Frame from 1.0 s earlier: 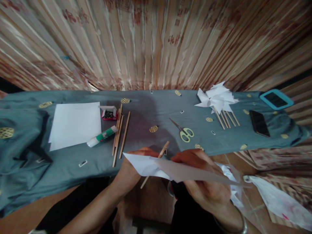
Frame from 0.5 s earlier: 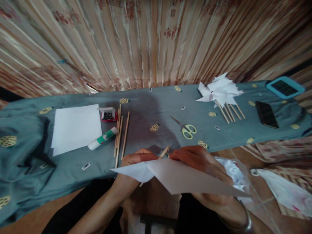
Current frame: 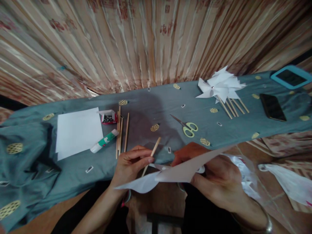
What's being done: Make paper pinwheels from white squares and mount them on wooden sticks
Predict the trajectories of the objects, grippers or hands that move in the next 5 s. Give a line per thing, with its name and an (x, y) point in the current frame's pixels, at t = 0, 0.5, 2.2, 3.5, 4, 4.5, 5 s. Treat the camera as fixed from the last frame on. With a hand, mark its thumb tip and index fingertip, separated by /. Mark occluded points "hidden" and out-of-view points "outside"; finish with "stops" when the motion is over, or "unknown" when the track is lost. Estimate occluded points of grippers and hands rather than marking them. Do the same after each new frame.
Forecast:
white paper pinwheel: (166, 174) (164, 170) (166, 155) (156, 156) stops
wooden stick: (151, 158) (162, 156) (151, 187) (159, 199) (164, 201) (161, 197) (159, 197)
left hand: (154, 158)/(154, 155) (161, 165)/(160, 162) (167, 168)/(163, 165) (163, 175)/(160, 174) (163, 172)/(164, 179) (160, 173)/(162, 182) (159, 173)/(162, 181)
right hand: (178, 168)/(174, 165) (180, 166)/(174, 162) (170, 152)/(172, 147) (159, 156)/(156, 149) (160, 156)/(155, 150) (159, 158)/(156, 153) (158, 158)/(155, 153)

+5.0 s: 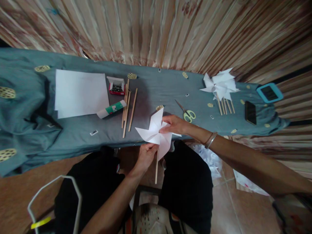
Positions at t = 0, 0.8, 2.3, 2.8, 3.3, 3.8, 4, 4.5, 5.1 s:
wooden stick: (157, 162) (157, 162) (156, 161) (155, 161) (153, 160) (156, 161) (155, 162) (152, 160) (149, 160)

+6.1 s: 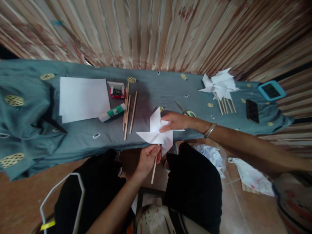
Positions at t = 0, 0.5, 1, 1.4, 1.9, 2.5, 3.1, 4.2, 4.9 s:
white paper pinwheel: (158, 131) (161, 129) (161, 128) (161, 122) (161, 92) (161, 82) (165, 81) (166, 85) (169, 87)
wooden stick: (155, 162) (156, 159) (155, 157) (156, 153) (158, 131) (158, 114) (160, 112) (160, 116) (161, 116)
left hand: (163, 145)/(163, 152) (162, 143)/(164, 149) (162, 142)/(162, 148) (163, 138)/(164, 143) (166, 114)/(166, 119) (164, 112)/(159, 111) (165, 116)/(159, 113) (163, 118)/(160, 115) (163, 120)/(159, 117)
right hand: (160, 132)/(166, 130) (162, 131)/(165, 130) (173, 118)/(174, 112) (182, 138)/(179, 137) (151, 148)/(153, 154) (155, 131)/(155, 135) (173, 110)/(168, 115) (176, 107)/(172, 113) (186, 103)/(187, 99)

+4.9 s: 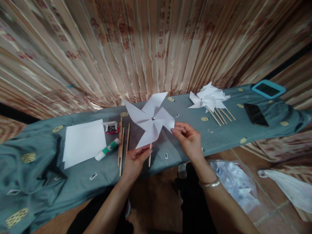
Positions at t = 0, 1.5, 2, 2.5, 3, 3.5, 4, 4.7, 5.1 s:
white paper pinwheel: (153, 118) (154, 120) (154, 120) (154, 120) (156, 121) (158, 122) (159, 122) (156, 121) (155, 121)
right hand: (171, 130)/(173, 125) (168, 136)/(166, 136) (180, 129)/(179, 132) (171, 134)/(172, 129) (156, 149)/(156, 144) (187, 126)/(191, 119) (181, 129)/(184, 122) (159, 144)/(161, 141) (161, 143)/(161, 144)

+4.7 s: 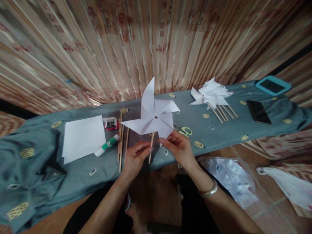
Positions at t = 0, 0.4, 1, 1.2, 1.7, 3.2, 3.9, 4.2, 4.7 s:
white paper pinwheel: (156, 117) (156, 116) (162, 120) (162, 120) (158, 118) (156, 115) (160, 118) (155, 116) (155, 115)
wooden stick: (152, 142) (152, 142) (156, 149) (155, 149) (154, 145) (153, 146) (154, 148) (152, 145) (152, 142)
left hand: (154, 148)/(152, 145) (154, 148)/(152, 146) (159, 152)/(156, 148) (159, 153)/(156, 149) (157, 151)/(154, 147) (156, 148)/(154, 145) (158, 152)/(156, 147) (155, 149)/(152, 145) (155, 148)/(152, 144)
right hand: (159, 141)/(161, 137) (161, 140)/(161, 141) (183, 124)/(185, 116) (183, 122)/(187, 113) (176, 129)/(179, 121) (167, 135)/(166, 135) (182, 126)/(185, 119) (174, 132)/(176, 125) (159, 142)/(161, 136)

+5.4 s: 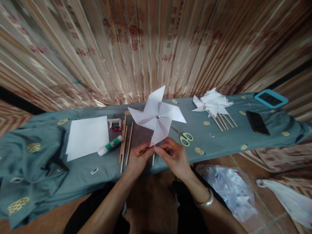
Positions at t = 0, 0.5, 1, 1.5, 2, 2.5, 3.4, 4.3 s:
white paper pinwheel: (157, 117) (152, 110) (189, 89) (206, 101) (199, 105) (196, 108) stops
wooden stick: (155, 147) (155, 142) (191, 123) (211, 117) (208, 121) (201, 124) (165, 141) (165, 141)
white paper square: (88, 136) (88, 136) (88, 136) (88, 136) (88, 136) (88, 136) (91, 137) (77, 127)
left hand: (158, 149)/(156, 146) (158, 143)/(155, 139) (159, 144)/(156, 137) (155, 148)/(154, 140) (157, 153)/(158, 144) (160, 157)/(162, 152) (135, 162)/(130, 140) (133, 162)/(124, 141)
right hand: (154, 149)/(156, 144) (154, 154)/(153, 154) (188, 130)/(188, 132) (212, 126)/(212, 127) (208, 125)/(211, 128) (202, 122)/(202, 118) (92, 159)/(92, 144) (77, 129)/(86, 135)

